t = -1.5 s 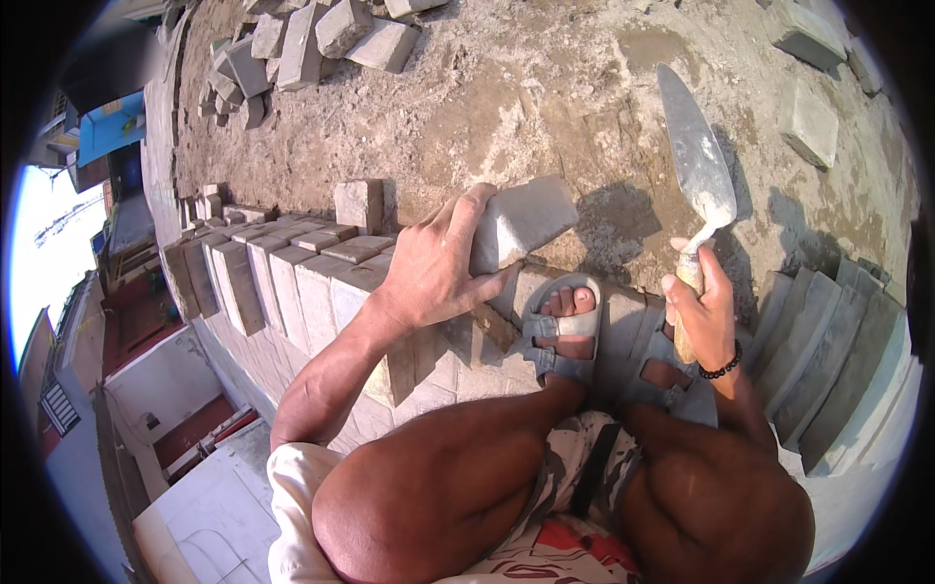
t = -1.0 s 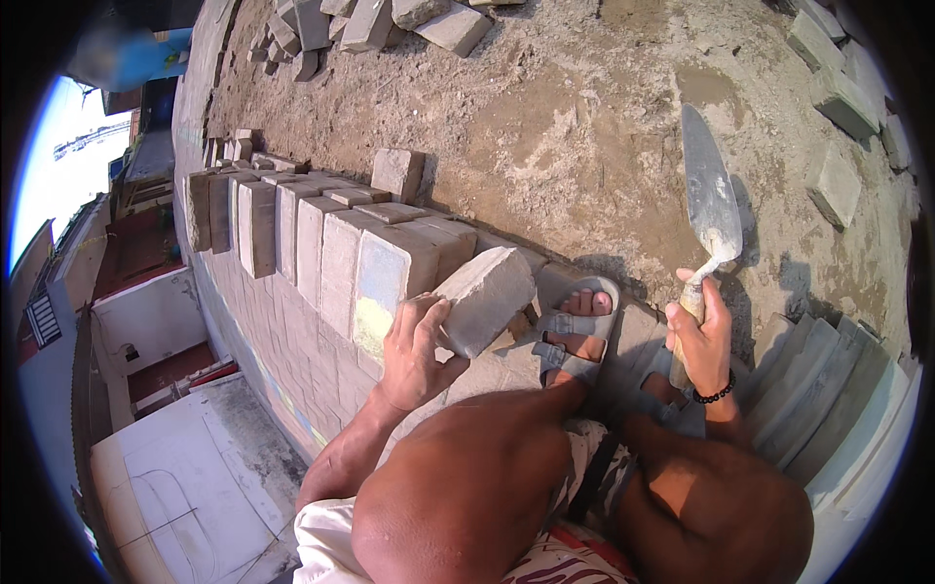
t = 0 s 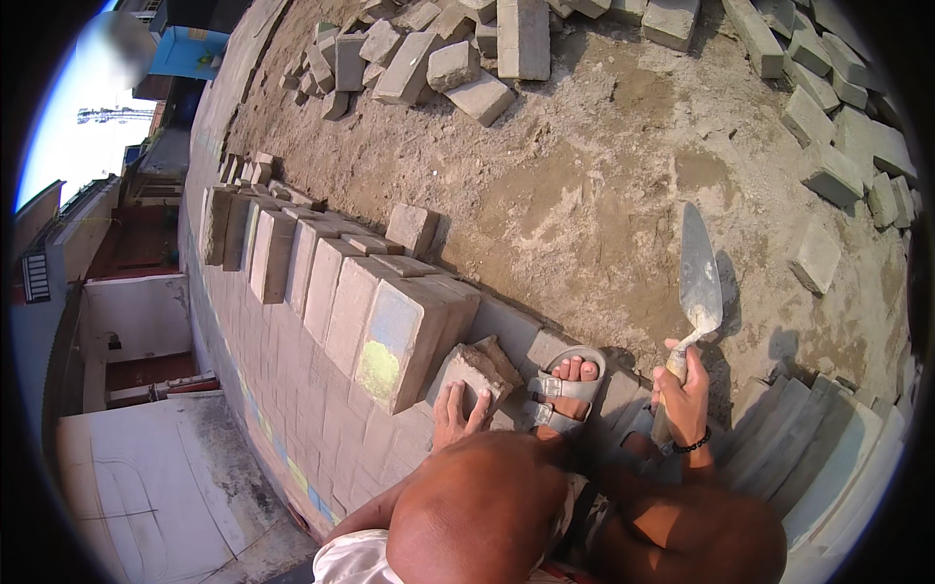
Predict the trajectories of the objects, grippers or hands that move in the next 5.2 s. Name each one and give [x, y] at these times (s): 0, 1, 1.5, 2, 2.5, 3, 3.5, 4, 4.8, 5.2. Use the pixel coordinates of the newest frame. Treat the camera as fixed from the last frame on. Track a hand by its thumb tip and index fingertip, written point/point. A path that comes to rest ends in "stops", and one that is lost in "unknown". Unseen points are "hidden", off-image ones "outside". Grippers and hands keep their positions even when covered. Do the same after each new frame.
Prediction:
steel trowel with wooden handle: [701, 299] [709, 318] [703, 317] [713, 306] [672, 301] [640, 289] [627, 280] [635, 257] [607, 281] [612, 283]
gray broken paving block: [453, 66] [453, 66] [454, 63] [584, 189] [616, 247] [606, 245] [606, 246] [601, 248] [597, 248] [592, 246]
left hand: [486, 412]/[482, 389] [477, 85]/[428, 74] [469, 80]/[423, 70] [574, 217]/[579, 177] [602, 292]/[601, 208] [588, 292]/[575, 208] [587, 291]/[581, 207] [579, 293]/[573, 210] [572, 298]/[565, 213] [568, 298]/[563, 213]
right hand: [661, 369]/[667, 343] [667, 376]/[675, 360] [666, 376]/[677, 357] [672, 368]/[682, 348] [642, 367]/[656, 349] [608, 350]/[623, 338] [601, 335]/[612, 324] [604, 310]/[616, 300] [619, 351]/[627, 333] [626, 358]/[638, 330]

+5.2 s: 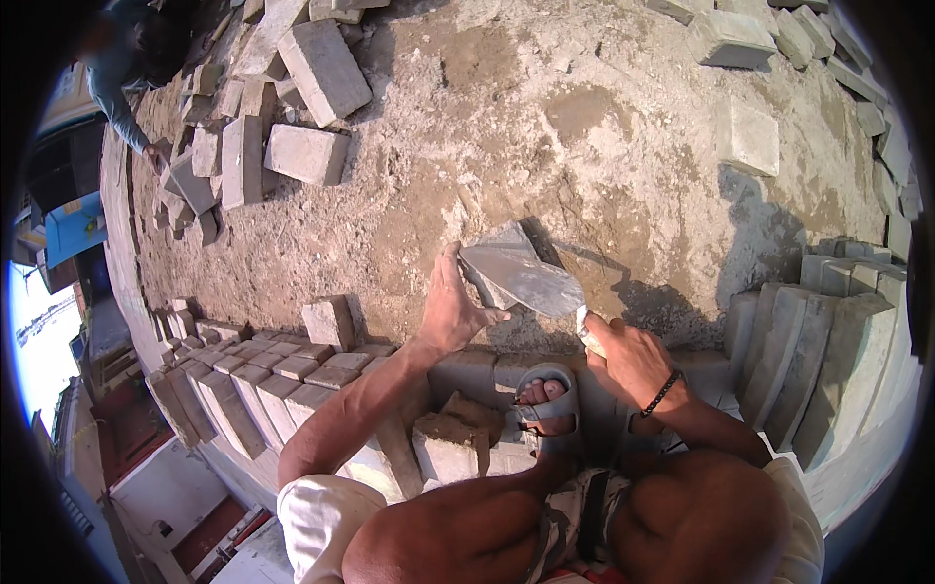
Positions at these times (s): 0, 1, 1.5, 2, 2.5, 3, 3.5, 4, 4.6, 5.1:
steel trowel with wooden handle: [541, 288] [558, 274] [559, 274] [575, 265] [579, 262] [554, 302] [590, 243] [592, 286] [588, 288] [649, 259]
left hand: [506, 319]/[454, 241] [509, 315]/[456, 237] [512, 316]/[458, 236] [512, 317]/[459, 238] [515, 315]/[461, 235] [510, 311]/[460, 235] [512, 310]/[460, 235] [509, 245]/[483, 234] [508, 292]/[479, 266] [518, 302]/[484, 259]
right hand: [592, 355]/[591, 322] [617, 337]/[614, 308] [618, 343]/[616, 306] [618, 337]/[619, 309] [611, 342]/[612, 311] [607, 360]/[602, 333] [614, 328]/[614, 292] [614, 361]/[617, 331] [604, 358]/[606, 320] [631, 359]/[641, 327]

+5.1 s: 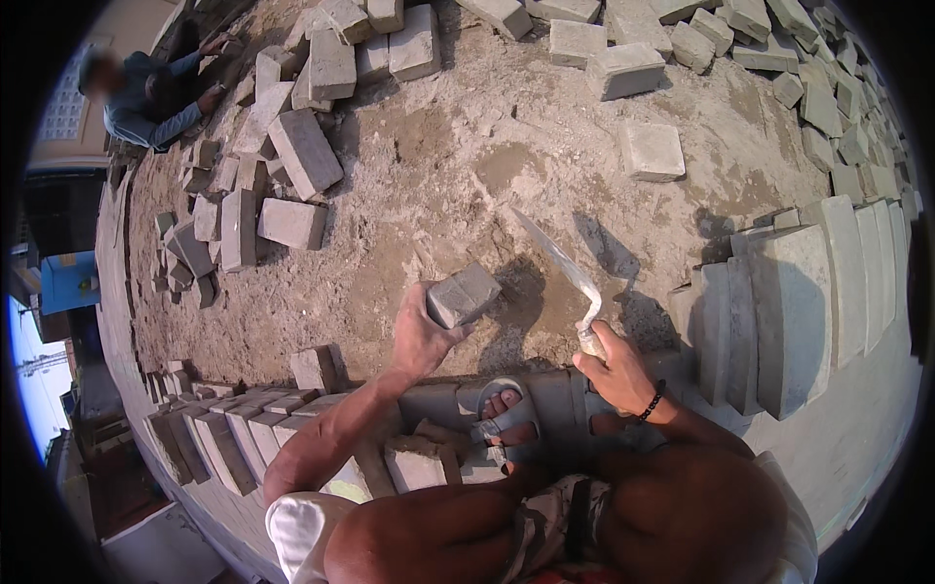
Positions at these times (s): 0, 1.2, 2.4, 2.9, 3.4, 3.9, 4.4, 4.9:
steel trowel with wooden handle: [574, 273] [529, 292] [507, 294] [545, 286] [564, 271] [574, 267] [570, 275] [565, 300]
gray broken paving block: [463, 296] [461, 297] [422, 313] [436, 326] [448, 303] [434, 309] [394, 376] [400, 493]
left hand: [468, 327]/[438, 296] [474, 328]/[432, 285] [374, 289]/[417, 277] [395, 295]/[434, 289] [433, 297]/[431, 285] [443, 338]/[438, 302] [402, 381]/[389, 349] [401, 515]/[396, 482]
right hand: [574, 360]/[581, 334] [560, 373]/[563, 345] [546, 359]/[549, 334] [557, 357]/[561, 332] [575, 347]/[580, 323] [582, 351]/[583, 329] [584, 359]/[581, 336] [585, 379]/[577, 355]

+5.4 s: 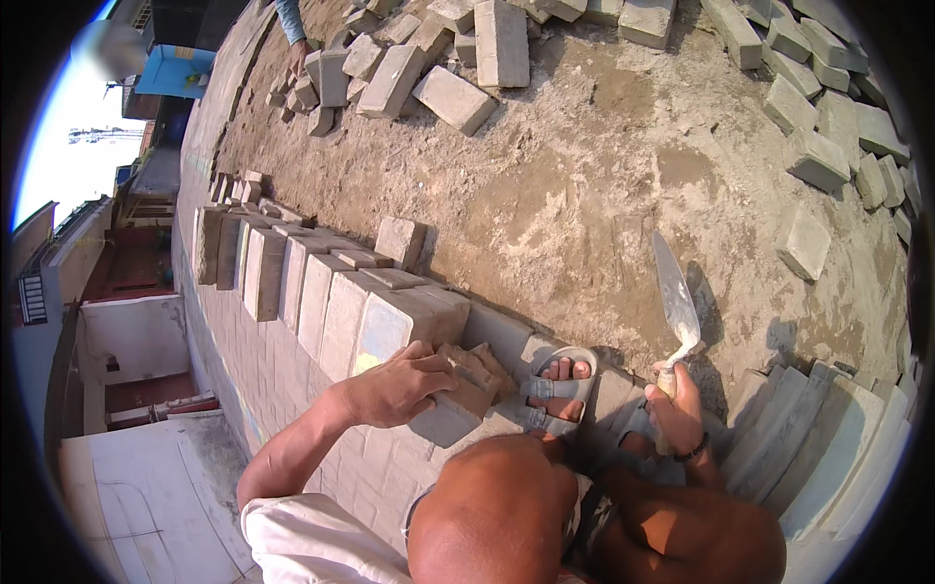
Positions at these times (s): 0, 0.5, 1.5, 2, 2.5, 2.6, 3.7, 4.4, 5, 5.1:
steel trowel with wooden handle: [679, 314] [671, 311] [675, 318] [768, 400] [757, 381] [758, 351] [751, 329] [721, 315] [703, 277] [705, 284]
gray broken paving block: [450, 400] [454, 396] [485, 397] hidden hidden hidden hidden hidden hidden hidden
light gray square paving block: [804, 242] [804, 242] [804, 242] [804, 242] [784, 206] [743, 242] [694, 264] [657, 258] [654, 248] [657, 249]
left hand: [428, 409]/[454, 389] [437, 424]/[468, 388] [563, 326]/[604, 294] [767, 263]/[799, 214] [781, 208]/[814, 181] [757, 189]/[780, 155] [664, 275]/[694, 235] [637, 257]/[649, 237] [642, 228]/[644, 223] [644, 230]/[646, 225]
right hand: [651, 390]/[655, 371] [649, 385]/[657, 368] [650, 391]/[659, 372] [699, 432]/[719, 416] [695, 420]/[708, 403] [699, 401]/[711, 382] [695, 389]/[709, 369] [669, 379]/[679, 363] [650, 320]/[653, 323] [647, 328]/[649, 330]

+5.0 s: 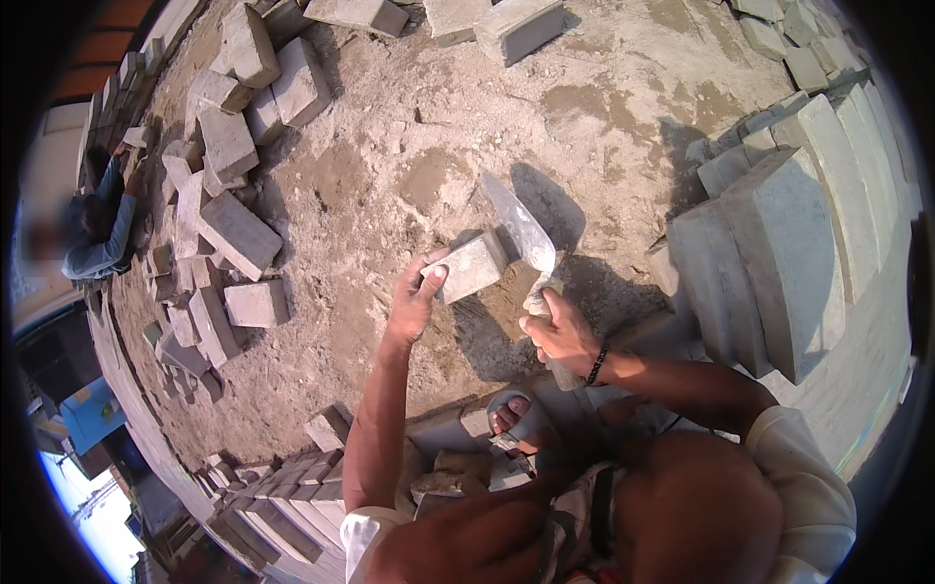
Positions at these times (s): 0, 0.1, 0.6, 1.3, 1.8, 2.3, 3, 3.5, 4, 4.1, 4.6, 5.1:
steel trowel with wooden handle: [530, 239] [535, 246] [529, 267] [533, 268] [560, 244] [556, 240] [494, 291] [520, 243] [504, 284] [530, 264] [502, 280] [560, 245]
left hand: [444, 266]/[449, 252] [447, 266]/[451, 252] [445, 267]/[450, 253] [447, 266]/[450, 252] [468, 302]/[436, 249] [488, 289]/[442, 255] [495, 287]/[446, 252] [493, 289]/[447, 256] [486, 292]/[440, 263] [481, 294]/[437, 266] [464, 299]/[423, 264] [477, 292]/[452, 247]
right hand: [523, 323]/[531, 318] [523, 337]/[531, 330] [524, 344]/[527, 338] [522, 344]/[528, 340] [554, 326]/[556, 315] [557, 352]/[560, 322] [536, 359]/[538, 331] [543, 332]/[547, 307] [535, 347]/[540, 324] [539, 330]/[544, 309] [531, 341]/[534, 324] [570, 322]/[574, 303]

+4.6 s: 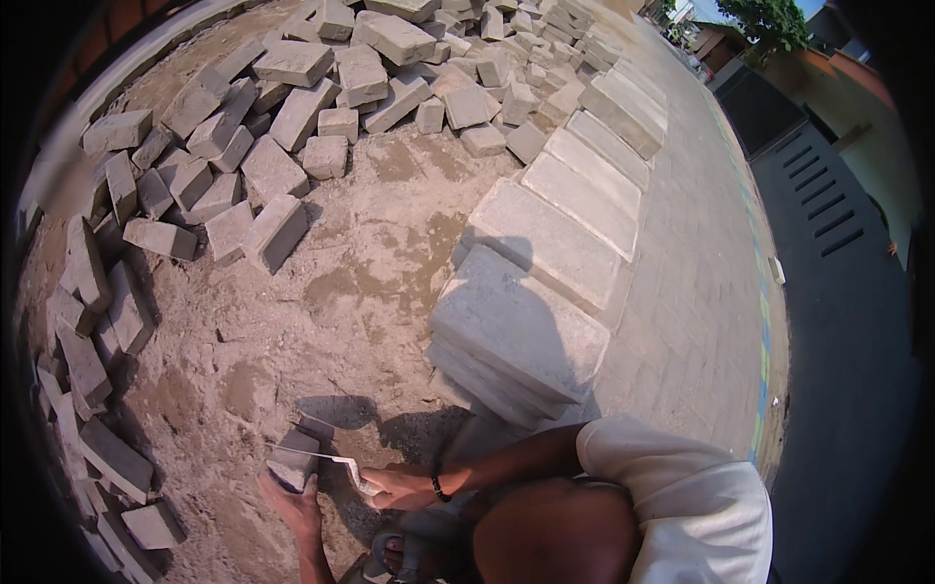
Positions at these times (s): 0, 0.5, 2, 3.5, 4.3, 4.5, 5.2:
steel trowel with wooden handle: [324, 456] [353, 410] [337, 413] [333, 479] [342, 474] [343, 450] [353, 436]
light gray square paving block: [294, 458] [301, 448] [335, 479] [304, 493] [300, 489] [302, 491] [302, 501]
left hand: [309, 482]/[263, 464] [309, 472]/[276, 443] [267, 493]/[292, 470] [303, 492]/[281, 496] [328, 509]/[285, 500] [328, 511]/[282, 500] [331, 527]/[286, 501]
right hand: [372, 492]/[368, 479] [391, 464]/[388, 448] [370, 470]/[362, 458] [395, 502]/[381, 482] [409, 502]/[401, 482] [403, 484]/[398, 463] [404, 475]/[401, 454]

